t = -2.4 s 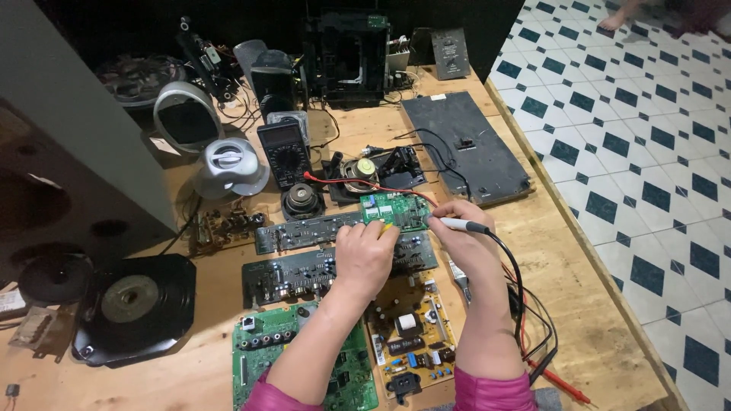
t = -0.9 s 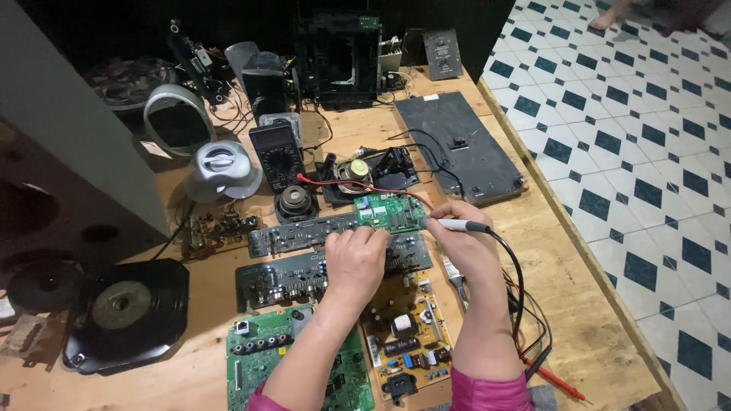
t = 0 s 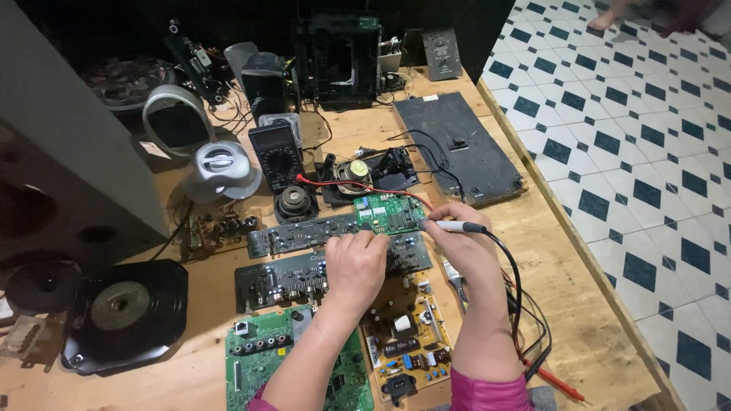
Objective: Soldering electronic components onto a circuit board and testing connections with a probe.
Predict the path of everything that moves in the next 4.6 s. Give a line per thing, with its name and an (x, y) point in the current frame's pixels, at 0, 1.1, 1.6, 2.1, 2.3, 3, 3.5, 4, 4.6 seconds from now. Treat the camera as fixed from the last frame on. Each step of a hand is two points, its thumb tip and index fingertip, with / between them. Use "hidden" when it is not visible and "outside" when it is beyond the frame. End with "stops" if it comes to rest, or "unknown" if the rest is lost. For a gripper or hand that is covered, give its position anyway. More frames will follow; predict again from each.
left hand: (378, 242)/(384, 243) (378, 239)/(384, 245) (383, 230)/(390, 233) (383, 232)/(390, 235) (385, 232)/(391, 235) (386, 227)/(388, 228) (384, 226)/(388, 227) (381, 227)/(386, 229) (385, 233)/(389, 234)

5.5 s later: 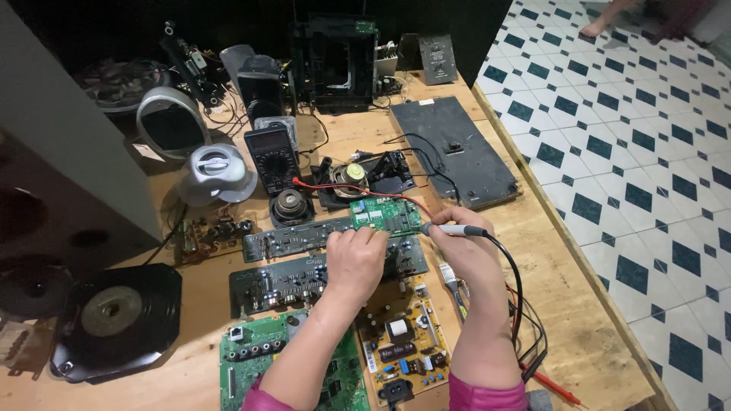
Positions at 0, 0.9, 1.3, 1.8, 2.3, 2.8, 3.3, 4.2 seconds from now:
left hand: (376, 238)/(382, 242) (378, 228)/(381, 225) (376, 226)/(381, 224) (377, 223)/(381, 223) (373, 224)/(374, 222) (375, 224)/(377, 221) stops
right hand: (431, 230)/(430, 226) (434, 220)/(436, 214) (426, 220)/(427, 213) stops

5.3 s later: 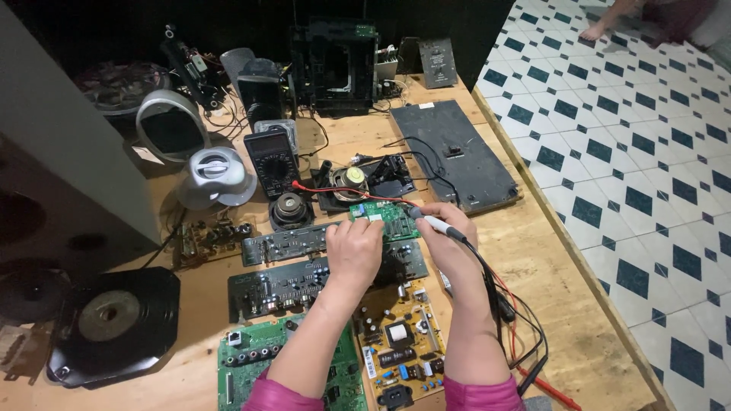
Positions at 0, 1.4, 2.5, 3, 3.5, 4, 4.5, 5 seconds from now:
white and grey soldering iron: (434, 223) (463, 222) (460, 220) (459, 219) (457, 219) (471, 223) (463, 223) (461, 224)
left hand: (379, 227)/(381, 225) (390, 233)/(392, 231) (385, 229)/(388, 229) (386, 229)/(390, 229) (390, 228)/(390, 230) (386, 236)/(391, 235) stops
right hand: (421, 220)/(421, 211) (443, 218)/(447, 216) (438, 216)/(444, 214) (436, 217)/(444, 213) (435, 218)/(442, 213) (449, 223)/(452, 219) (443, 224)/(446, 220) (443, 224)/(445, 220)

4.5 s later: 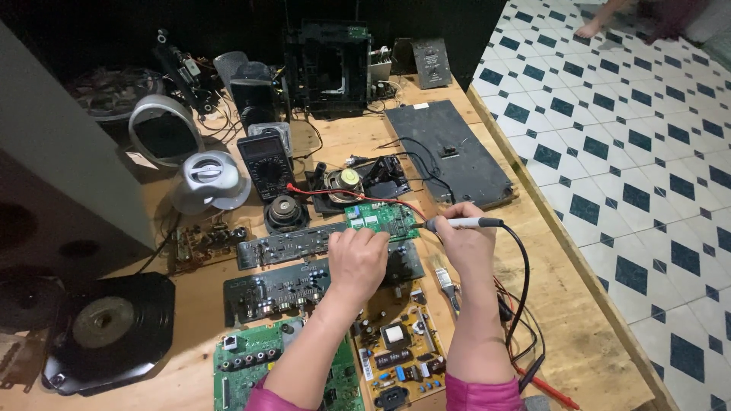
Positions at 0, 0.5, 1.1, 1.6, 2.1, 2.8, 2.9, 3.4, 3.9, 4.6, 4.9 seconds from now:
yellow solder wire spool: hidden hidden hidden hidden hidden hidden hidden hidden hidden (313, 315) (297, 347)
left hand: (381, 239)/(385, 238) (382, 241)/(387, 240) (382, 242)/(389, 241) (388, 240)/(393, 240) (388, 240)/(391, 240) (387, 241)/(390, 240) (384, 242)/(387, 240) (384, 242)/(387, 242) (385, 244)/(389, 242) (329, 308)/(326, 303) (296, 343)/(296, 334)

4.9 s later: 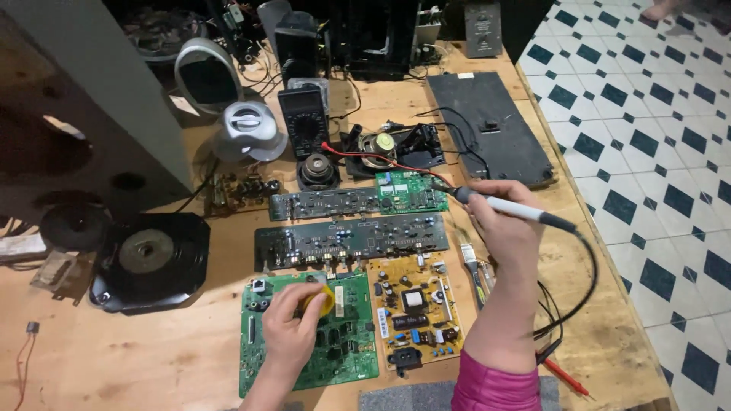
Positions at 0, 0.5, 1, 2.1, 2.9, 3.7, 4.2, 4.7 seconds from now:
white and grey soldering iron: (497, 203) (482, 207) (506, 197) (556, 294) (556, 296) (549, 286) (509, 278) (511, 274)
yellow solder wire spool: (322, 300) (298, 298) (276, 298) (269, 296) (277, 307) (275, 309) (276, 301) (280, 303)
left hand: (321, 297)/(322, 289) (294, 298)/(298, 288) (293, 294)/(285, 291) (272, 287)/(268, 282) (279, 295)/(282, 287) (283, 297)/(280, 290) (278, 295)/(280, 283) (277, 299)/(281, 284)
right hand: (472, 194)/(474, 189) (458, 198)/(460, 201) (477, 188)/(493, 190) (521, 299)/(531, 278) (571, 284)/(527, 278) (517, 264)/(520, 274) (470, 275)/(479, 262) (499, 260)/(485, 261)

